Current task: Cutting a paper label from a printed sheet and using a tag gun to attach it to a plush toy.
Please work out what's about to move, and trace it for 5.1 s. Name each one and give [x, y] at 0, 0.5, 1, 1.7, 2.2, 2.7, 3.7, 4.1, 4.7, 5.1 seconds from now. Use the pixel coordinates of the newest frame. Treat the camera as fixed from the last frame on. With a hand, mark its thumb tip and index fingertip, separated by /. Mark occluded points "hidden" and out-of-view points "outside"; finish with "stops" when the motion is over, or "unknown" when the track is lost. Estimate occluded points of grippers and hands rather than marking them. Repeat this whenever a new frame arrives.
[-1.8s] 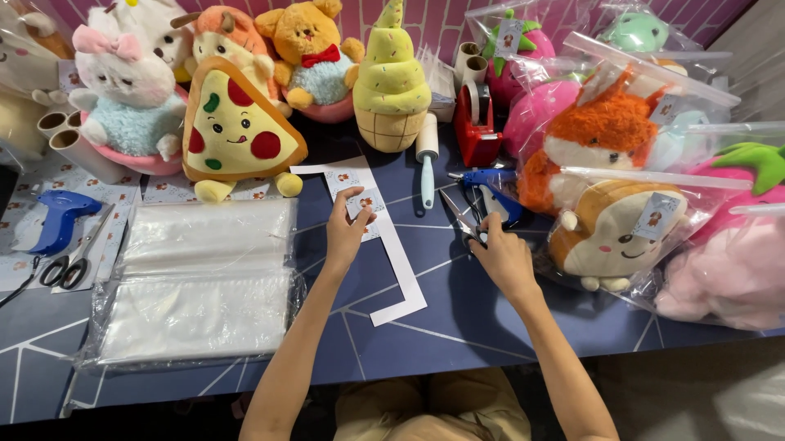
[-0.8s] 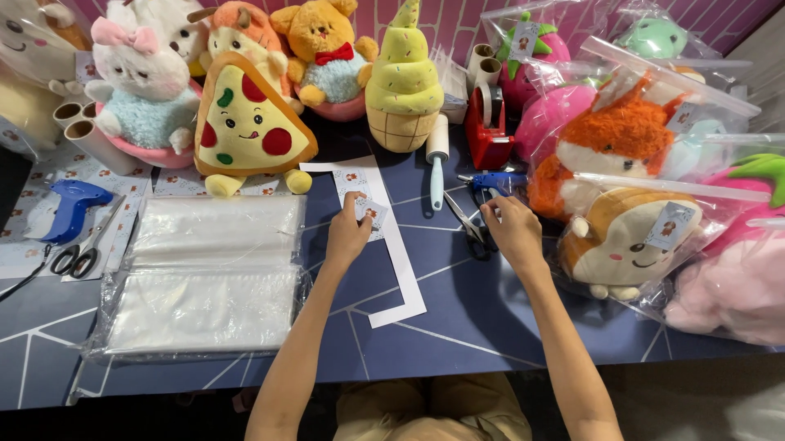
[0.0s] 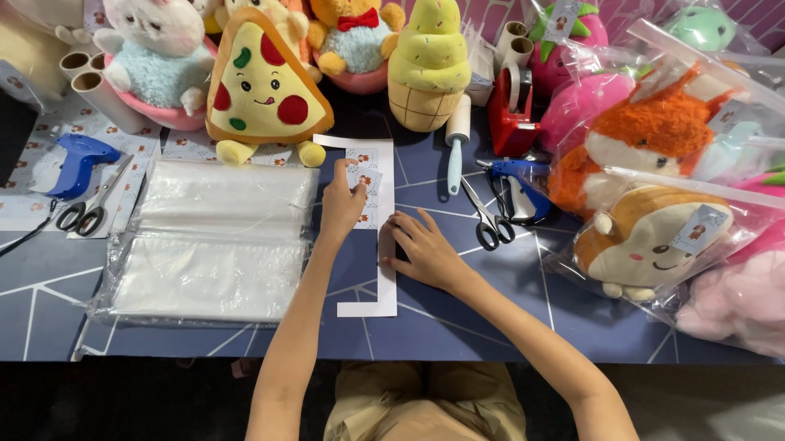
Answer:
small printed paper label: [364, 181] [394, 198] [433, 209] [432, 209] stops
printed label sheet with white border: [381, 214] [386, 223] [385, 211] [385, 207] [396, 160] [296, 123] [267, 140] stops
left hand: [360, 186]/[357, 164] [397, 210]/[400, 176] [397, 207]/[354, 173] [376, 185]/[357, 144] [368, 166]/[364, 119] [296, 139]/[263, 96] [264, 156]/[228, 118] [268, 156]/[238, 117] [426, 199]/[416, 170] [431, 213]/[421, 193]
right hand: [385, 259]/[390, 233] [423, 212]/[420, 194] [440, 210]/[446, 200] [437, 200]/[435, 180] [472, 133]/[471, 120] [380, 128]/[381, 123] [337, 142]/[348, 121] [363, 136]/[367, 118] [481, 171]/[477, 161] [481, 177]/[477, 168]

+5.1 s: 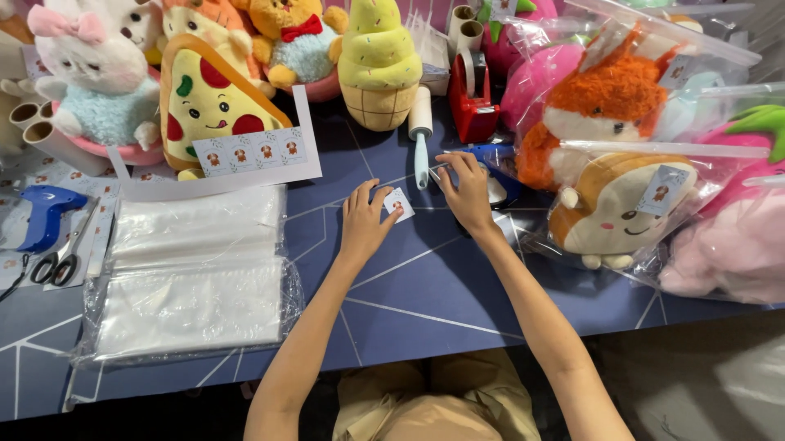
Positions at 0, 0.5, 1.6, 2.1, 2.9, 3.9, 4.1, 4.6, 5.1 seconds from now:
small printed paper label: [397, 206] [392, 210] [381, 201] [381, 201] [377, 200] [365, 188] [364, 192] [369, 184] [374, 184]
blue tag gun: [498, 165] [498, 165] [484, 162] [477, 161] [457, 152] [434, 182] [434, 190] [407, 218] [406, 220]
left hand: [401, 210]/[389, 191] [397, 215]/[380, 199] [382, 204]/[369, 190] [381, 205]/[368, 190] [380, 201]/[368, 188] [355, 182]/[361, 187] [355, 187]/[357, 177] [357, 175]/[358, 179] [367, 175]/[369, 176]
right hand: [442, 168]/[437, 159] [439, 172]/[431, 163] [480, 193]/[505, 175] [470, 195]/[496, 174] [458, 180]/[475, 158] [414, 195]/[409, 171] [389, 187]/[398, 181] [392, 213]/[396, 203] [390, 216]/[397, 203]

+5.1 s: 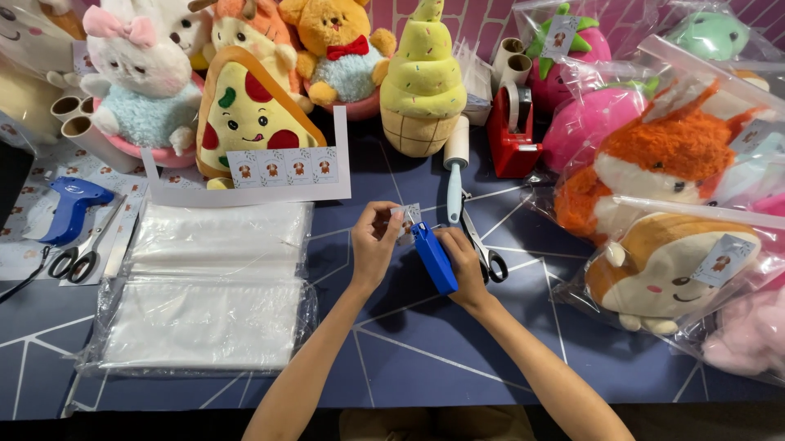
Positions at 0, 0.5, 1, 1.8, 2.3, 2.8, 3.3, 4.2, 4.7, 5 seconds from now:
small printed paper label: [407, 218] [407, 218] [408, 213] [413, 227] [413, 228] [414, 228] [414, 227] [422, 220] [494, 164] [504, 120]
blue tag gun: [433, 256] [432, 256] [434, 257] [439, 256] [440, 253] [445, 250] [447, 252] [450, 246] [523, 194] [537, 144]
left hand: [403, 210]/[404, 211] [407, 210]/[404, 210] [405, 213]/[402, 212] [415, 226]/[419, 224] [420, 224]/[417, 220] [412, 215]/[417, 218] [413, 214]/[419, 217] [418, 221]/[414, 218] [388, 183]/[368, 166] [420, 74]/[398, 48]
right hand: [420, 254]/[429, 240] [420, 255]/[428, 240] [421, 253]/[428, 241] [426, 248]/[431, 242] [429, 248]/[430, 242] [430, 248]/[427, 240] [433, 249]/[426, 244] [432, 243]/[428, 240] [494, 190]/[487, 191] [504, 144]/[500, 142]

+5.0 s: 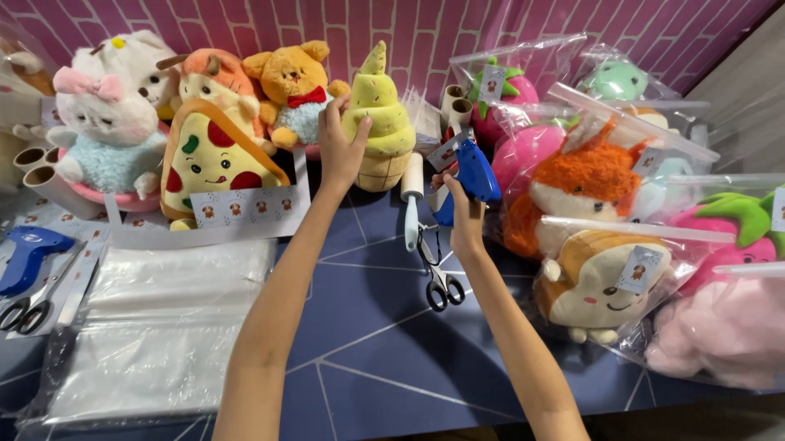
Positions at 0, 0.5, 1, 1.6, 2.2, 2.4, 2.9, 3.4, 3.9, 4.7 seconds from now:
small printed paper label: [444, 154] [446, 151] [401, 146] [381, 141] [410, 130] [428, 128] [414, 127] [404, 151] [396, 185] [401, 195]
blue tag gun: [473, 174] [475, 173] [432, 177] [414, 171] [442, 157] [459, 155] [451, 154] [443, 178] [430, 207] [423, 226]
yellow ice cream cone plush: [379, 127] [376, 138] [353, 207] [361, 209] [340, 216] [336, 218] [335, 218] [357, 225] stops
left hand: [368, 117]/[348, 96] [391, 124]/[369, 93] [372, 187]/[346, 161] [376, 197]/[345, 134] [334, 205]/[329, 171] [316, 207]/[314, 149] [333, 202]/[318, 175] [360, 207]/[364, 180] [364, 205]/[358, 181] [355, 195]/[354, 186]
right hand: [445, 175]/[443, 173] [444, 173]/[441, 172] [393, 179]/[398, 166] [382, 192]/[382, 171] [409, 162]/[417, 144] [425, 156]/[434, 140] [414, 157]/[419, 141] [409, 181]/[411, 164] [405, 208]/[404, 200] [411, 221]/[411, 210]

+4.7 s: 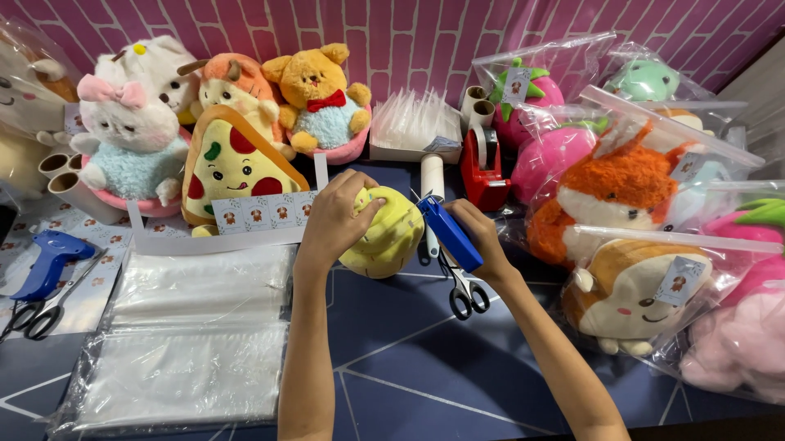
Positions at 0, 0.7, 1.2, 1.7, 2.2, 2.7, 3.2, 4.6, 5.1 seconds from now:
small printed paper label: [426, 201] [452, 169] [451, 169] [452, 168] [452, 168] [452, 169] [453, 171] [418, 205] [418, 204]
blue tag gun: [449, 233] [489, 198] [489, 198] [489, 197] [489, 197] [489, 197] [486, 198] [456, 218] [455, 217]
yellow ice cream cone plush: [381, 229] [386, 228] [383, 226] [390, 218] [396, 218] [396, 218] [393, 217] [399, 219] [401, 219]
left hand: [379, 202]/[377, 192] [386, 201]/[387, 190] [373, 215]/[382, 191] [396, 182]/[381, 156] [390, 169]/[381, 178] [383, 167]/[379, 176] [377, 167]/[375, 162] [397, 174]/[392, 176] [399, 173]/[394, 177]
right hand: [437, 227]/[436, 216] [460, 194]/[457, 188] [461, 196]/[457, 189] [462, 195]/[458, 188] [462, 194]/[459, 187] [464, 194]/[460, 187] [461, 197]/[457, 188] [430, 221]/[427, 225] [430, 220]/[426, 225]

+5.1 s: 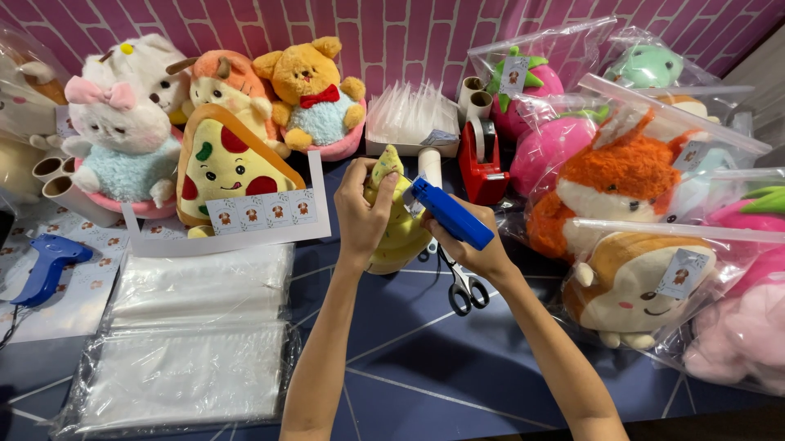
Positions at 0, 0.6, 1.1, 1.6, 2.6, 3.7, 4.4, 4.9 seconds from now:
small printed paper label: [412, 202] [413, 200] [411, 196] [404, 191] [395, 192] [407, 182] [412, 177] [410, 174]
blue tag gun: [450, 214] [450, 213] [447, 215] [435, 215] [424, 220] [428, 217] [422, 223] [422, 220]
left hand: [392, 171]/[387, 174] [396, 173]/[393, 165] [401, 175]/[396, 164] [400, 182]/[394, 169] [390, 178]/[379, 166] [388, 186]/[394, 170] stops
right hand: [424, 218]/[421, 224] [425, 215]/[426, 224] [423, 213]/[431, 229] [415, 211]/[426, 218] [409, 221]/[424, 204] [419, 219]/[428, 199] [412, 210]/[421, 199] [409, 211]/[416, 195]

